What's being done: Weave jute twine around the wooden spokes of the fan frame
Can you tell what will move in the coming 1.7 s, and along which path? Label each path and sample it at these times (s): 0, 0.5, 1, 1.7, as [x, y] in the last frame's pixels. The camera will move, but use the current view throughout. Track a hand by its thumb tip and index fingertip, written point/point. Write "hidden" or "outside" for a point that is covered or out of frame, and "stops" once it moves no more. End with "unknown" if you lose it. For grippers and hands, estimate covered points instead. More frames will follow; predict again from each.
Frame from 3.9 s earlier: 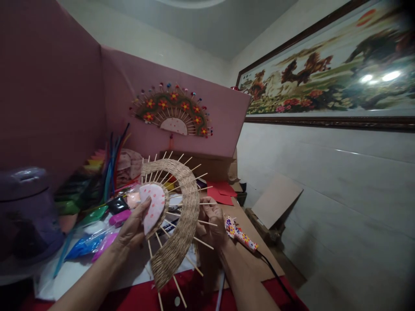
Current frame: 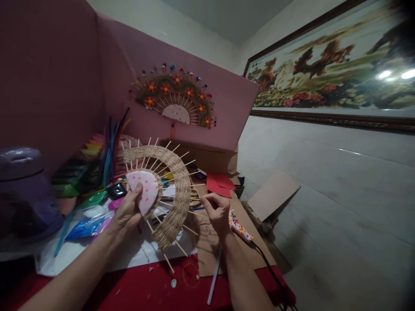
right hand: [202, 200]/[201, 203] [205, 198]/[203, 202] [201, 202]/[200, 198] [195, 204]/[193, 201]

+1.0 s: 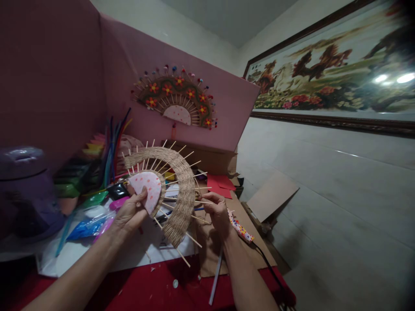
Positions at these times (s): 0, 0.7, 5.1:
right hand: [203, 202]/[202, 198] [197, 204]/[195, 202] [209, 194]/[207, 193]

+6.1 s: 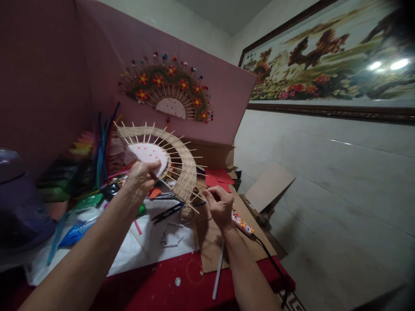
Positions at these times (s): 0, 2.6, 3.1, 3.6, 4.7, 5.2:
jute-woven fan frame with wooden spokes: [165, 159] hidden [191, 167] [202, 163] [154, 152] [168, 191]
right hand: [205, 192]/[205, 196] [213, 188]/[211, 190] [210, 186]/[208, 190] [204, 190]/[201, 198] [194, 174]/[192, 171] unknown

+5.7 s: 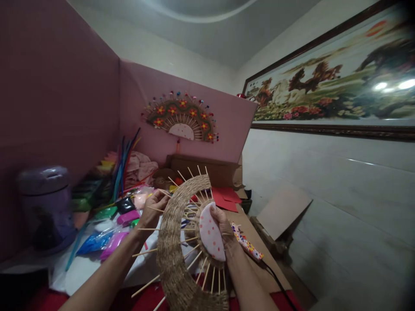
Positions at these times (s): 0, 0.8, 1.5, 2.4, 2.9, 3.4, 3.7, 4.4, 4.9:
left hand: [172, 197]/[168, 196] [160, 188]/[168, 192] [166, 193]/[166, 194] [155, 183]/[168, 198] [151, 181]/[172, 196] [154, 181]/[171, 194] [160, 184]/[168, 190] [164, 187]/[171, 194] [165, 187]/[175, 199]
right hand: [212, 205]/[207, 207] [210, 208]/[211, 211] [210, 207]/[211, 210] [214, 206]/[214, 208] stops

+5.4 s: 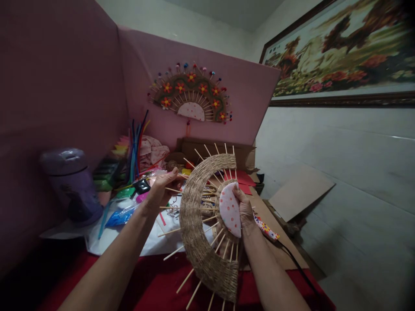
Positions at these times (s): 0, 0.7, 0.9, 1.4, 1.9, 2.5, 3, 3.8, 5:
jute-woven fan frame with wooden spokes: [207, 218] [210, 215] [209, 215] [209, 215] [210, 216] [211, 216] [211, 216] [213, 215] [217, 211]
left hand: [178, 169]/[189, 179] [177, 168]/[185, 179] [182, 172]/[184, 178] [185, 178]/[186, 180] [182, 187]/[184, 189] [183, 197]/[184, 191] [183, 198]/[182, 190] [181, 202]/[187, 198] [173, 189]/[183, 199]
right hand: [234, 186]/[232, 189] [236, 185]/[234, 187] [235, 184]/[234, 186] [236, 184]/[234, 186] [237, 185]/[234, 186] [235, 186]/[235, 187] [235, 186]/[234, 187] [238, 186]/[235, 188] [243, 186]/[239, 186]

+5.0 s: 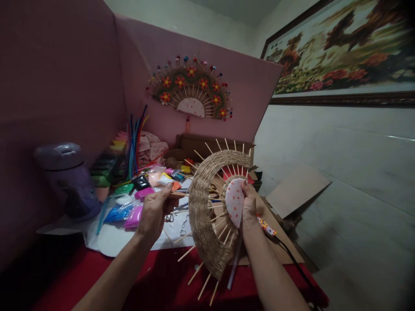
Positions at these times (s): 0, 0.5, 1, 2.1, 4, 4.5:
jute-woven fan frame with wooden spokes: [217, 207] [216, 205] [215, 205] [220, 203] [232, 206] hidden
left hand: [173, 186]/[183, 195] [179, 192]/[181, 198] [183, 198]/[181, 199] [185, 201]/[190, 200] [196, 189]/[210, 193] [256, 214]/[272, 210]

